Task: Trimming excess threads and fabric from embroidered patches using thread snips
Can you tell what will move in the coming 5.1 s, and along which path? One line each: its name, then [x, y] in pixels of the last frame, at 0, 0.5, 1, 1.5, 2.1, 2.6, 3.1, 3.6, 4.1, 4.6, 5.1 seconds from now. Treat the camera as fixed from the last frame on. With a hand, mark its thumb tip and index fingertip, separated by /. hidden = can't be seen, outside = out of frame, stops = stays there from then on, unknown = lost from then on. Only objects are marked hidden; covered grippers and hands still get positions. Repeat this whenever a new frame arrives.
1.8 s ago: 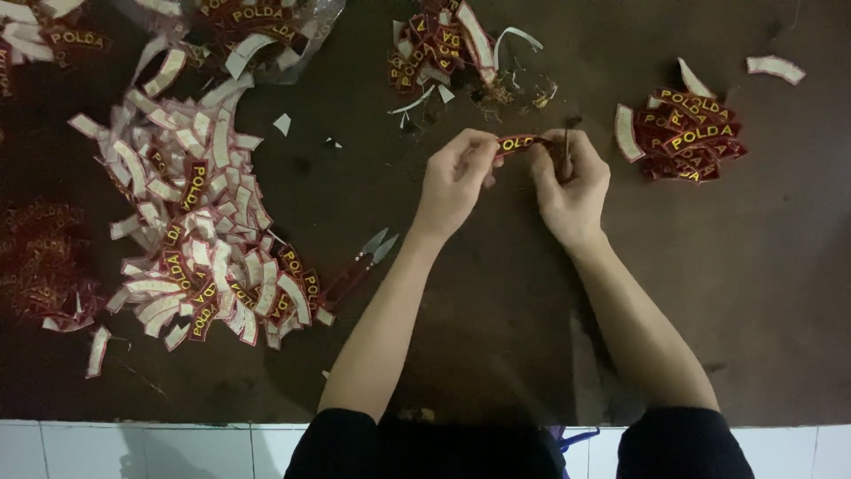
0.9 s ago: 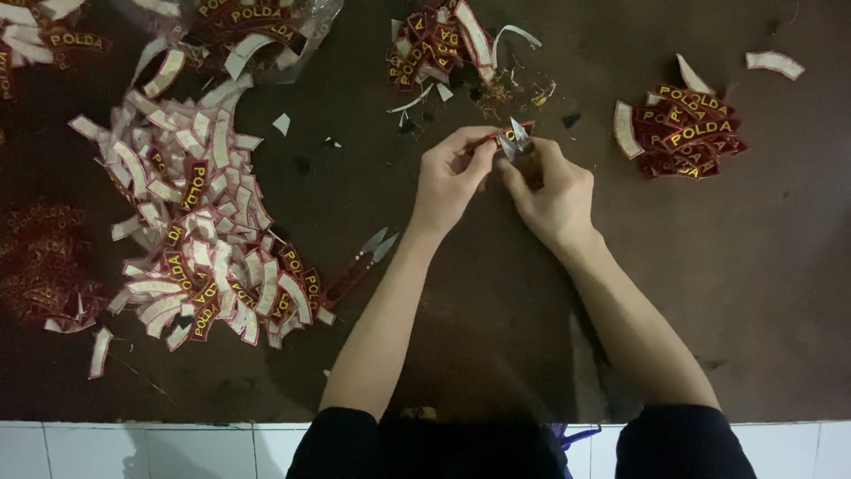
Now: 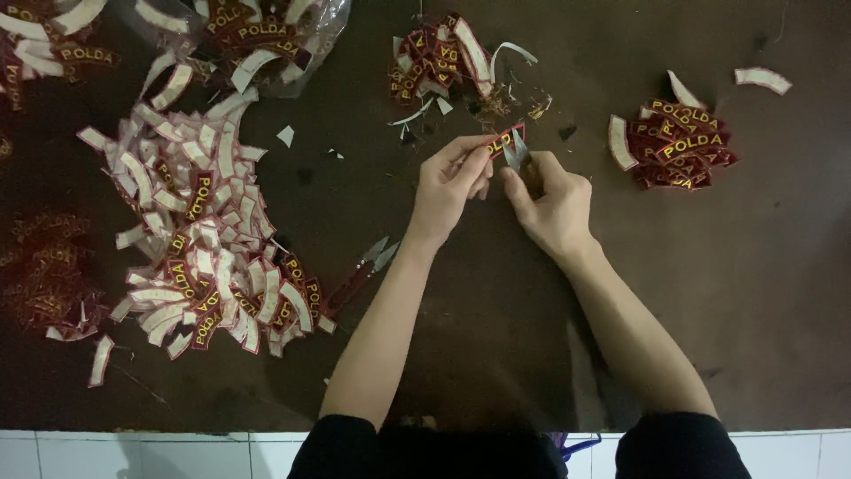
red POLDA embroidered patch: [501, 142] [496, 138] [497, 144] [510, 151] [501, 138] [499, 149] [505, 161] [508, 166] [495, 142] stops
dark-handled metal thread snips: [523, 161] [521, 167] [516, 169] [551, 171] [524, 158] [524, 158] [536, 174] [529, 180] [514, 162] stops
left hand: [485, 154]/[496, 139] [483, 150]/[492, 136] [483, 149]/[494, 144] [497, 157]/[504, 149] [487, 152]/[492, 146] [491, 156]/[500, 147] [501, 167]/[508, 160] [506, 167]/[512, 164] [478, 149]/[491, 142] stops
right hand: [509, 173]/[524, 172] [510, 176]/[521, 176] [501, 177]/[518, 178] [520, 169]/[536, 152] [508, 169]/[530, 152] [510, 169]/[525, 164] [521, 162]/[524, 153] [523, 174]/[524, 180] [498, 171]/[521, 159] [500, 172]/[519, 163] [501, 174]/[517, 167]

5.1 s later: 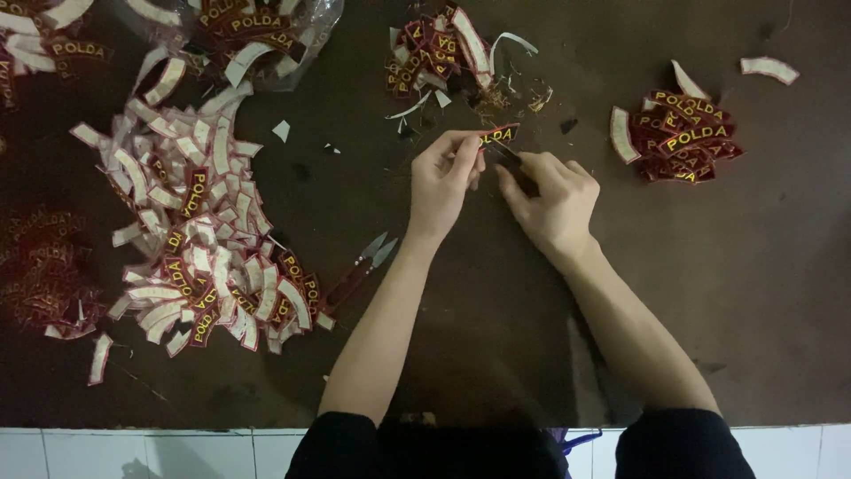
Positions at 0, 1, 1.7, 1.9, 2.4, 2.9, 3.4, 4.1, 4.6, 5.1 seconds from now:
red POLDA embroidered patch: [492, 136] [499, 133] [513, 147] [515, 147] [511, 155] [497, 139] [491, 143] [495, 140] [489, 135] [503, 151]
dark-handled metal thread snips: [513, 161] [514, 162] [546, 170] [539, 173] [559, 162] [559, 160] [523, 159] [558, 163] [517, 154] [550, 171]
left hand: [476, 140]/[490, 139] [477, 142]/[488, 140] [497, 159]/[495, 152] [498, 158]/[501, 157] [504, 161]/[516, 150] [485, 153]/[499, 136] [480, 151]/[498, 135] [481, 152]/[495, 146] [478, 148]/[489, 139] [495, 160]/[503, 156]
right hand: [501, 169]/[517, 161] [499, 171]/[515, 160] [511, 174]/[519, 164] [517, 168]/[518, 171] [528, 158]/[530, 146] [539, 150]/[543, 154] [512, 165]/[518, 155] [537, 150]/[550, 127] [507, 164]/[524, 151] [524, 160]/[530, 151]

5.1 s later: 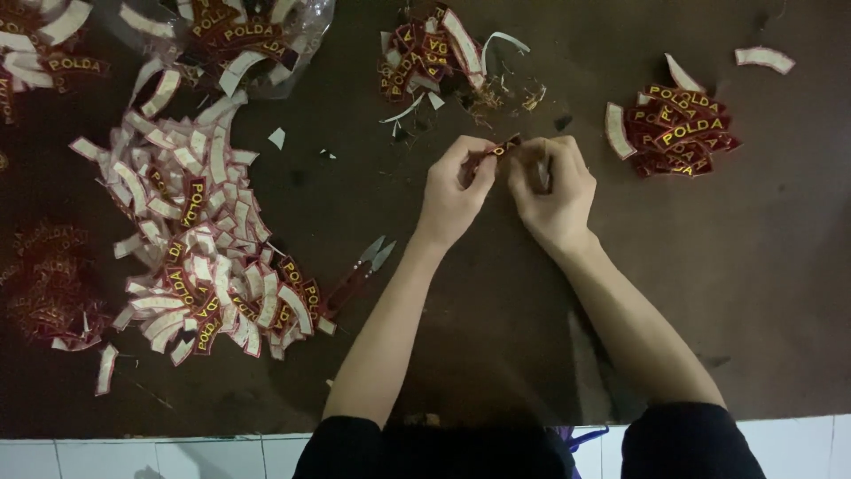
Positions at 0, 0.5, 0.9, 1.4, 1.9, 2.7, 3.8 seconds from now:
red POLDA embroidered patch: [497, 150] [498, 155] [502, 154] [482, 136] [483, 135] [484, 153] [489, 139]
dark-handled metal thread snips: [545, 169] [534, 174] [532, 180] [513, 156] stops
left hand: [490, 160]/[498, 155] [497, 162]/[502, 158] [493, 161]/[496, 159] [473, 146]/[485, 139] [477, 147]/[485, 143] [491, 153]/[497, 162] [487, 153]/[492, 146]
right hand: [520, 159]/[524, 150] [511, 160]/[515, 156] [520, 170]/[521, 171] [495, 166]/[520, 146] [501, 164]/[521, 141] [499, 166]/[516, 144] [501, 167]/[517, 150]

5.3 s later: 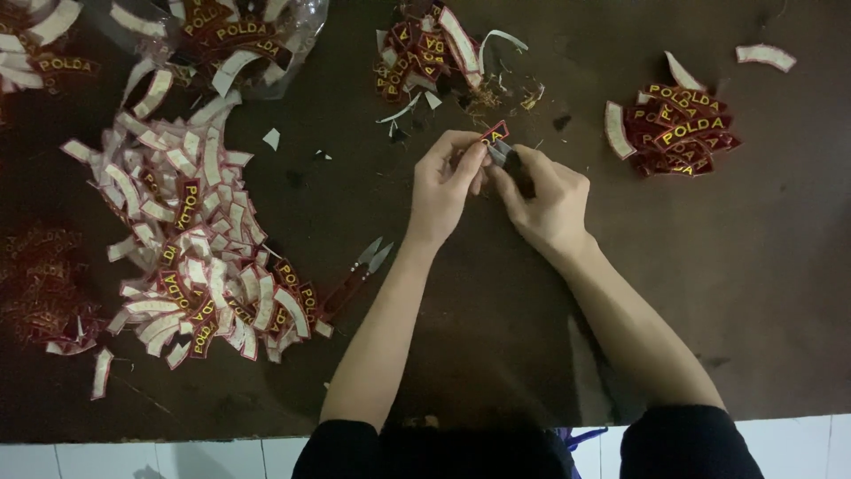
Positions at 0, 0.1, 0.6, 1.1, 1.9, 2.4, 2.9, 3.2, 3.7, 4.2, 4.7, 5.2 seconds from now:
red POLDA embroidered patch: [489, 138] [490, 140] [513, 148] [514, 147] [733, 65] stops
dark-handled metal thread snips: [509, 160] [509, 160] [572, 147] [574, 146] [632, 162] [492, 207] [489, 205] [505, 197] [553, 163] [502, 168] [503, 176] [497, 177]
red POLDA embroidered patch: hidden hidden hidden hidden hidden hidden hidden [240, 201] [495, 160] [490, 145] [497, 151] [498, 145]
left hand: [482, 149]/[489, 143] [482, 150]/[489, 145] [498, 158]/[495, 162] [500, 157]/[508, 158] [465, 154]/[482, 126] [253, 209]/[237, 198] [223, 212]/[219, 207] [216, 230]/[228, 246] [475, 173]/[475, 172] [462, 158]/[471, 161] [470, 162]/[482, 172] [465, 161]/[478, 164]
right hand: [494, 168]/[510, 151] [494, 170]/[509, 150] [542, 145]/[536, 149] [549, 135]/[539, 143] [608, 170]/[602, 153] [484, 202]/[484, 186] [487, 207]/[485, 186] [494, 194]/[487, 180] [512, 168]/[511, 171] [493, 178]/[513, 163] [492, 183]/[501, 176] [482, 190]/[496, 173]

